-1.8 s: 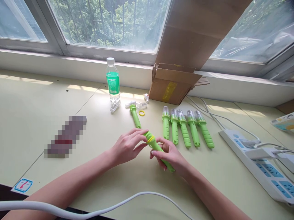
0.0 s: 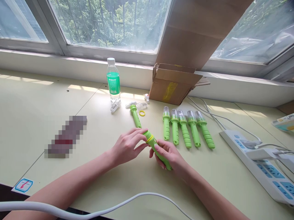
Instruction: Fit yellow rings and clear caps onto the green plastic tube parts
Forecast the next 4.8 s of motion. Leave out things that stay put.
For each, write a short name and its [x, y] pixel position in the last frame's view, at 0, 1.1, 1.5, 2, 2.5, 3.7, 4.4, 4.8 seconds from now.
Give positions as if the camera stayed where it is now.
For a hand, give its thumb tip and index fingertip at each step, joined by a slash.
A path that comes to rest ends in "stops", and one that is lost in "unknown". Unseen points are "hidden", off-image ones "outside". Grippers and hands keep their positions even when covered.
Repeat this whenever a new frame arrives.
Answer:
right hand: [155, 146]/[151, 150] [152, 150]/[152, 146] [155, 145]/[151, 152] [150, 152]/[153, 151] [152, 148]/[149, 153] stops

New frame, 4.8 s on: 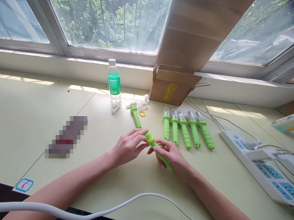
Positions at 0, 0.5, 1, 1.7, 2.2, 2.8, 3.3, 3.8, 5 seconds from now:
left hand: [147, 145]/[148, 143] [147, 146]/[147, 142] [146, 144]/[147, 142] [146, 145]/[147, 143] [147, 147]/[147, 144] [147, 144]/[147, 142] [144, 134]/[144, 134] [144, 135]/[145, 136] [145, 135]/[147, 137]
right hand: [154, 147]/[150, 145] [153, 148]/[151, 149] [156, 144]/[151, 153] [154, 148]/[151, 149] [156, 145]/[148, 149] [157, 146]/[152, 147] stops

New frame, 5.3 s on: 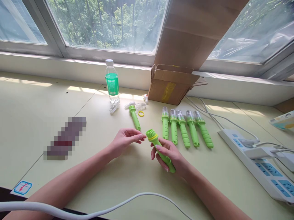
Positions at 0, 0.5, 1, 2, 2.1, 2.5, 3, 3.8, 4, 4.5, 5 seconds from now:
small white light insert: [130, 106] [130, 106] [130, 106] [130, 106] [130, 106] [130, 106] [130, 106] [125, 107] [126, 108] [141, 114] [141, 121]
left hand: [144, 136]/[145, 137] [143, 136]/[144, 137] [141, 134]/[144, 137] [130, 126]/[129, 115] [130, 126]/[129, 115] [130, 122]/[128, 110] [129, 116]/[130, 104] [127, 115]/[128, 111] [128, 115]/[128, 109] [136, 123]/[141, 122] [141, 127]/[141, 124]

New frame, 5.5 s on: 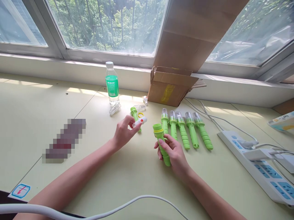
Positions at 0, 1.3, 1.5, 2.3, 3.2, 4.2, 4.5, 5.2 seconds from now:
green plastic tube with yellow ring: [162, 145] [155, 145] stops
small white light insert: [140, 122] [140, 134] [140, 134] [141, 133] [139, 132] [139, 128] [142, 133] hidden
clear plastic cap: [115, 109] [115, 109] [115, 109] [115, 109] [115, 107] [128, 120] [139, 131] [144, 128]
left hand: [140, 125]/[134, 125] [142, 127]/[138, 132] [142, 127]/[139, 131] [146, 131]/[142, 127] [123, 116]/[119, 107] [120, 109]/[126, 116] [142, 126]/[140, 128] [144, 124]/[140, 119]
right hand: [160, 140]/[158, 140] [153, 148]/[150, 141] [153, 148]/[150, 140] [154, 149]/[152, 142] [153, 149]/[149, 142] [154, 147]/[150, 141] [152, 149]/[152, 139] [153, 147]/[153, 141]

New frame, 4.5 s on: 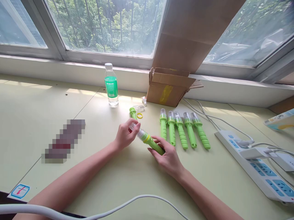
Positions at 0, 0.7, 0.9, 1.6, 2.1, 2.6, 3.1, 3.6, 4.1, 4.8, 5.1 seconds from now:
green plastic tube with yellow ring: [154, 145] [154, 143] [154, 144] [154, 145] [155, 146] [157, 151] [156, 142] [155, 144] [158, 152] [155, 149] [157, 151]
clear plastic cap: [137, 131] [142, 128] stops
left hand: [141, 126]/[139, 128] [142, 124]/[139, 119] [144, 126]/[139, 120] [144, 126]/[139, 120] [142, 123]/[140, 119] [142, 124]/[142, 125] [144, 124]/[144, 124] [145, 125]/[147, 126] [144, 125]/[146, 126] [143, 123]/[145, 128] [143, 122]/[146, 125]
right hand: [151, 149]/[151, 139] [151, 147]/[152, 140] [150, 149]/[152, 144] [149, 147]/[151, 146] [152, 145]/[150, 148] [155, 142]/[152, 151] [153, 145]/[153, 140] [154, 147]/[151, 142] [155, 142]/[153, 151] [153, 146]/[153, 154] [155, 142]/[151, 151]

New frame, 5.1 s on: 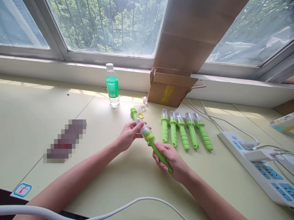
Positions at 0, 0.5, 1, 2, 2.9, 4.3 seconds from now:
green plastic tube with yellow ring: [158, 152] [156, 144] [156, 141] [156, 143] [158, 155] [153, 148]
left hand: [144, 123]/[147, 125] [145, 125]/[146, 128] [146, 126]/[148, 127] [146, 127]/[148, 128] [145, 126]/[146, 131] [148, 131]/[148, 126]
right hand: [156, 143]/[152, 152] [153, 148]/[150, 147] [155, 145]/[152, 147] [155, 147]/[154, 137] [155, 143]/[154, 152] [151, 147]/[150, 154]

